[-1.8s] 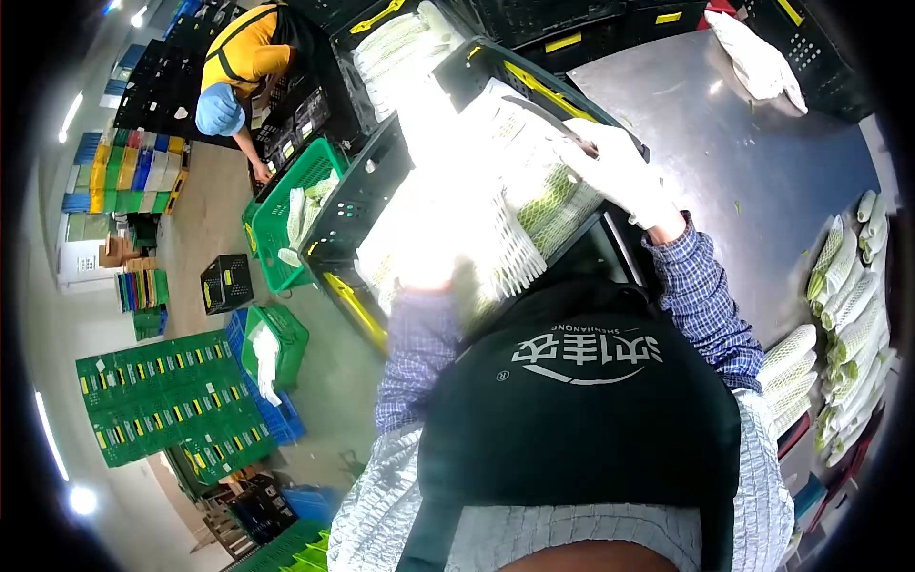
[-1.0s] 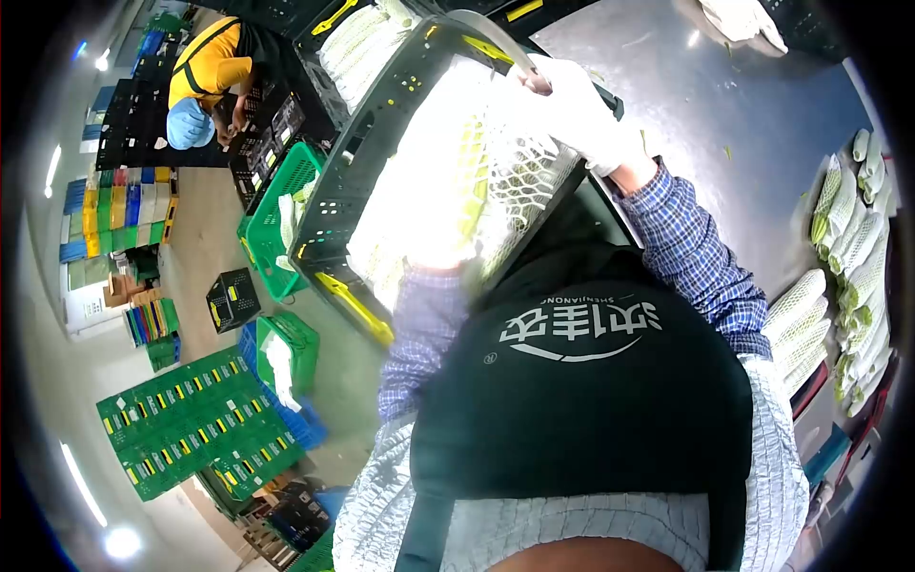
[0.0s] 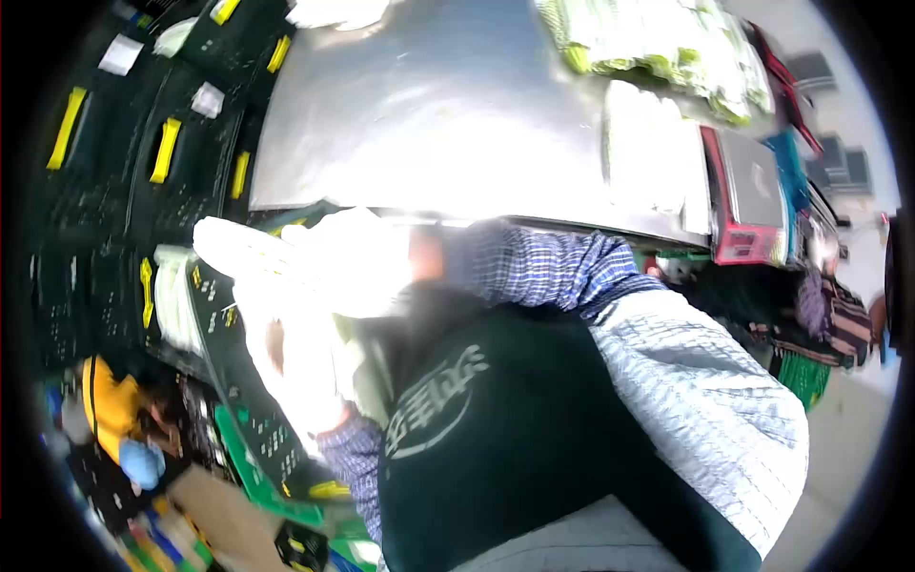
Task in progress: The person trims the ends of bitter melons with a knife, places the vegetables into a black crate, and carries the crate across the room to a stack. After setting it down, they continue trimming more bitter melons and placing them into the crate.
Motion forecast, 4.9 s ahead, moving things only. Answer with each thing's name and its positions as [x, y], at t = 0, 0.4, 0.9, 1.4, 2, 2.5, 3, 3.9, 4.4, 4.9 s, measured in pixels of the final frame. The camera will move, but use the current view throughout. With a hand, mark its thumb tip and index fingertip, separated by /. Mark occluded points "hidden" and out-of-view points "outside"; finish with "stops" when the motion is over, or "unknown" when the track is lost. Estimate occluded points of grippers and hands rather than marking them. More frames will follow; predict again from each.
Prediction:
curved knife: hidden hidden hidden hidden [323, 243] [267, 414] [352, 469] [261, 288] [249, 280] [234, 349]
bitter melon in foam net: [279, 260] [627, 131] [614, 143] stops
bitter melon in foam net: hidden hidden hidden [306, 416] [251, 423] [232, 386] [250, 421] [254, 384] [258, 393] [246, 411]
left hand: [250, 329]/[269, 279] [259, 335]/[272, 294] [283, 406]/[278, 408] [329, 413]/[309, 419] [285, 431]/[253, 422] [291, 402]/[256, 387] [270, 394]/[244, 369] [279, 386]/[223, 407] [267, 408]/[226, 412] [264, 422]/[227, 434]
right hand: [308, 296]/[290, 255] [613, 145]/[638, 126] [630, 112]/[649, 91] [484, 133]/[475, 104] [330, 266]/[291, 238] [258, 392]/[238, 386] [332, 431]/[308, 445] [271, 335]/[273, 351] [249, 334]/[234, 332] [245, 393]/[239, 375]

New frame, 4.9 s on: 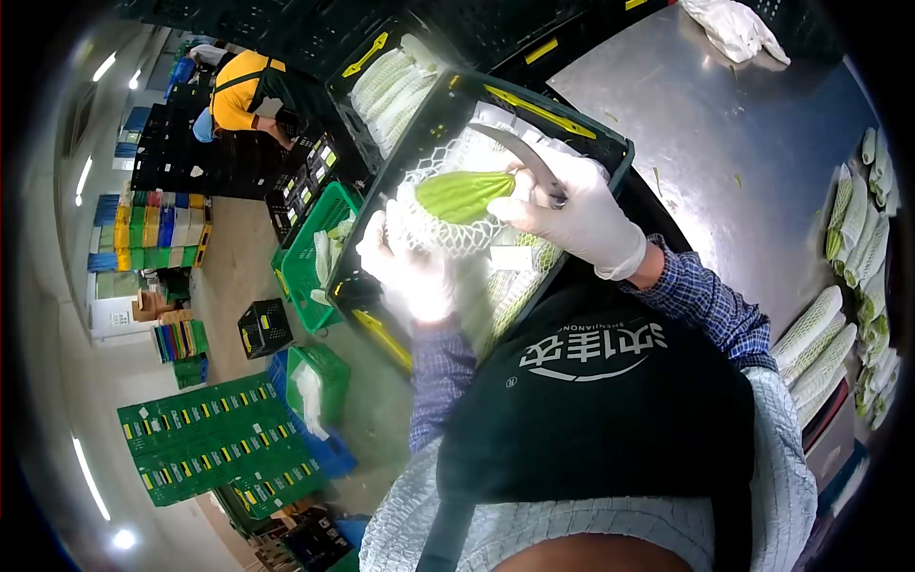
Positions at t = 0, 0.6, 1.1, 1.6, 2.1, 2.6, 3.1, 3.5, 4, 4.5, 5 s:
curved knife: [532, 160] [548, 145] [531, 156] [573, 175] [587, 191] [575, 154] [528, 204] [478, 258] [470, 333] [478, 341] [469, 350]
bitter melon in foam net: [450, 207] [376, 246] [266, 281] hidden hidden hidden hidden hidden hidden hidden hidden
bitter melon in foam net: hidden hidden [464, 161] [464, 161] [461, 162] [436, 156] [473, 210] [459, 182] [444, 208] [473, 206] [487, 215]
left hand: [428, 229]/[393, 205] [423, 251]/[373, 234] [246, 281]/[259, 268] [466, 188]/[447, 185] [480, 178]/[452, 174] [451, 182]/[431, 156] [500, 247]/[471, 188] [507, 232]/[492, 189] [485, 230]/[474, 196] [455, 235]/[442, 202] [476, 270]/[460, 232]
right hand: [505, 198]/[501, 179] [510, 189]/[494, 195] [502, 186]/[500, 201] [547, 199]/[541, 209] [563, 209]/[556, 217] [564, 176]/[556, 158] [579, 108]/[566, 77] [492, 211]/[491, 197] [484, 294]/[443, 282] [502, 304]/[462, 283] [490, 302]/[467, 292]

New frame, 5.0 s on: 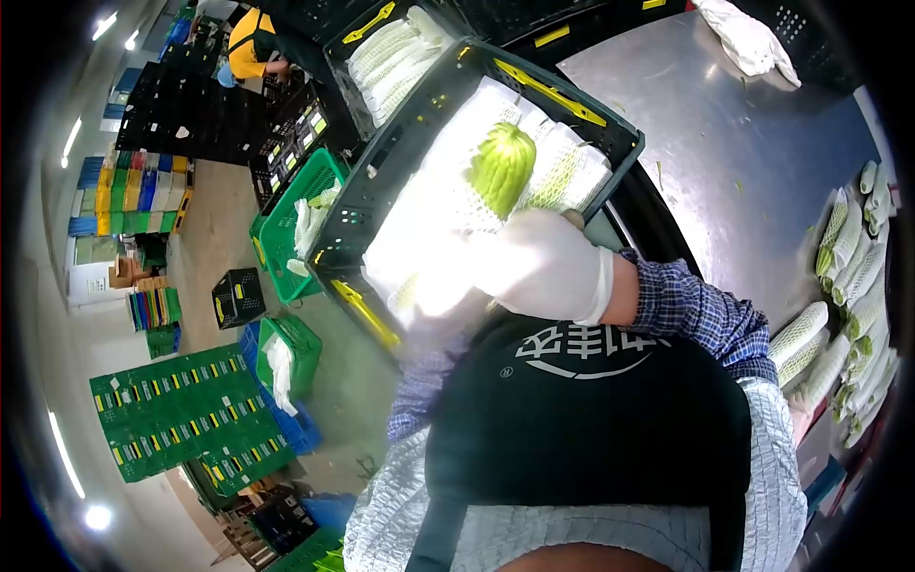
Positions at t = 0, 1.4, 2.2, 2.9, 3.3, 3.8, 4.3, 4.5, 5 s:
curved knife: [465, 329] [455, 323] [581, 162] [503, 137] [495, 145] [457, 300] [466, 306] [467, 313] [462, 316]
bitter melon in foam net: [493, 186] [448, 185] [446, 197] [473, 132] [492, 154] [452, 152] [459, 153] [477, 160] [459, 164]
left hand: [480, 242]/[464, 201] [468, 218]/[456, 190] [475, 222]/[455, 192] [517, 226]/[480, 165] [532, 232]/[507, 191] [510, 232]/[488, 190] [480, 233]/[467, 200] [478, 234]/[465, 204] [469, 234]/[463, 210]
right hand: [492, 277]/[467, 264] [483, 275]/[446, 259] [525, 151]/[502, 123] [470, 184]/[470, 106] [478, 126]/[468, 47] [491, 265]/[468, 253] [502, 272]/[457, 250] [499, 273]/[475, 263] [496, 282]/[457, 262]

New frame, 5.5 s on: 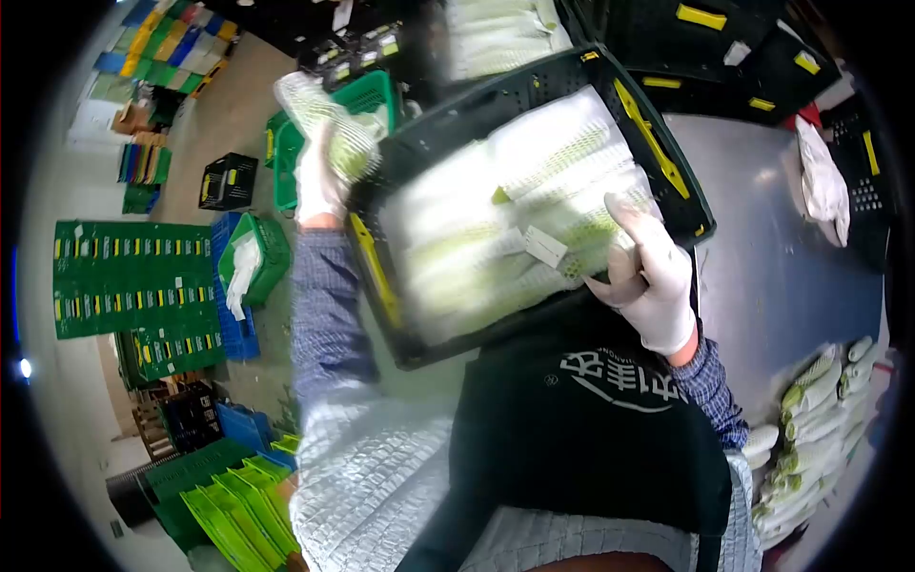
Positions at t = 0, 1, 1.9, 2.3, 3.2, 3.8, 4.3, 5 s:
curved knife: [639, 265] [680, 265] [690, 178] [638, 191] [518, 340] [516, 321] [537, 363] [614, 228]
bitter melon in foam net: hidden [523, 155] [543, 227] [605, 208] [588, 220] [579, 202] [560, 192] [589, 145]
left hand: [329, 122]/[342, 117] [532, 169]/[530, 156] [547, 279]/[550, 199] [567, 280]/[556, 189] [557, 281]/[560, 219] [556, 278]/[563, 229] [545, 244]/[551, 207] [559, 215]/[563, 166]
right hand: [615, 248]/[616, 205] [657, 249]/[664, 221] [684, 176]/[692, 144] [677, 195]/[682, 153] [563, 297]/[551, 268] [557, 288]/[545, 274] [587, 308]/[577, 293] [580, 255]/[600, 190]

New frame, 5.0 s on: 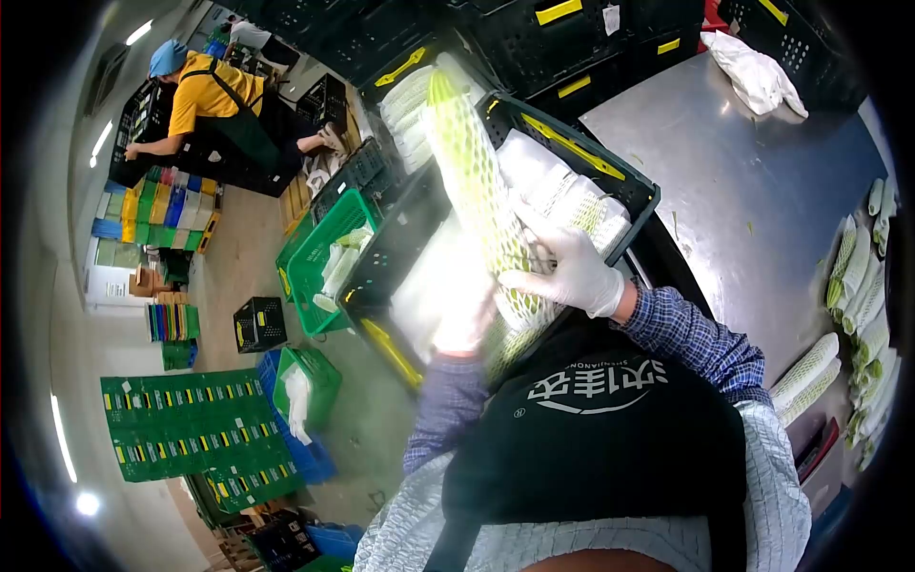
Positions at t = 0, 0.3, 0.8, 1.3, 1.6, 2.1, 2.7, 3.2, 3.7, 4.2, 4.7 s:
curved knife: [535, 246] [567, 211] [511, 325] [485, 322] [485, 322] [493, 319] [492, 410] [594, 224] [567, 246] [560, 348] [640, 193]
bitter melon in foam net: [482, 193] [465, 244] [451, 233] [491, 213] [483, 206] [471, 203] [420, 256] [465, 236] [530, 243] [498, 242] [510, 250]
left hand: [480, 259]/[477, 218] [504, 300]/[508, 245] [509, 301]/[502, 256] [510, 270]/[471, 239] [498, 274]/[477, 237] [488, 279]/[486, 241] [466, 289]/[484, 245] [491, 276]/[482, 243] [560, 288]/[544, 241] [478, 289]/[539, 248] [521, 284]/[529, 243]
right hand: [514, 281]/[510, 222] [541, 225]/[526, 203] [492, 269]/[475, 248] [508, 297]/[505, 286] [507, 293]/[499, 280] [518, 291]/[496, 282] [495, 374]/[484, 366] [565, 247]/[552, 205] [555, 245]/[546, 198] [545, 319]/[543, 314] [573, 221]/[556, 198]

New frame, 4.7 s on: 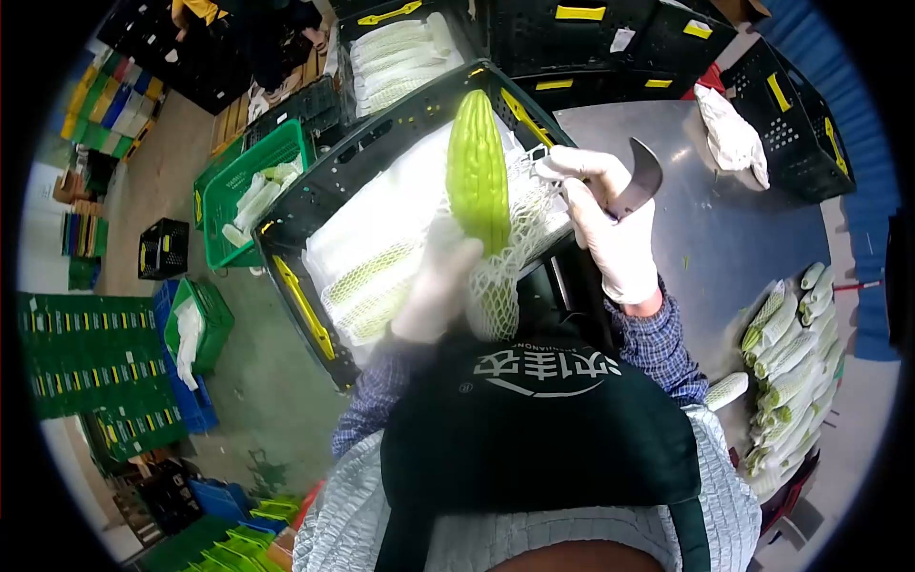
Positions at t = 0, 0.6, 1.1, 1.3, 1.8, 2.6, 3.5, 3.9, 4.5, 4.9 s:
curved knife: [636, 189] [534, 285] [542, 287] [551, 285] [607, 194] [562, 198] [553, 199] [545, 196] [525, 195] [523, 198]
bitter melon in foam net: [482, 207] [505, 209] [509, 208] [511, 208] [503, 212] [478, 220] [480, 222] [462, 220] stops
left hand: [482, 246]/[498, 207] [516, 242]/[519, 191] [523, 245]/[518, 196] [520, 243]/[513, 194] [498, 271]/[488, 224] [482, 286]/[483, 268] [480, 285]/[486, 262] [461, 280]/[469, 261] [458, 290]/[467, 254] [469, 286]/[464, 229]
right hand: [560, 195]/[551, 167] [535, 207]/[535, 162] [544, 208]/[556, 173] [552, 210]/[562, 181] [570, 204]/[587, 167] [586, 218]/[583, 189] [577, 215]/[573, 187] [567, 214]/[557, 188] [550, 212]/[546, 184] [551, 218]/[543, 189]

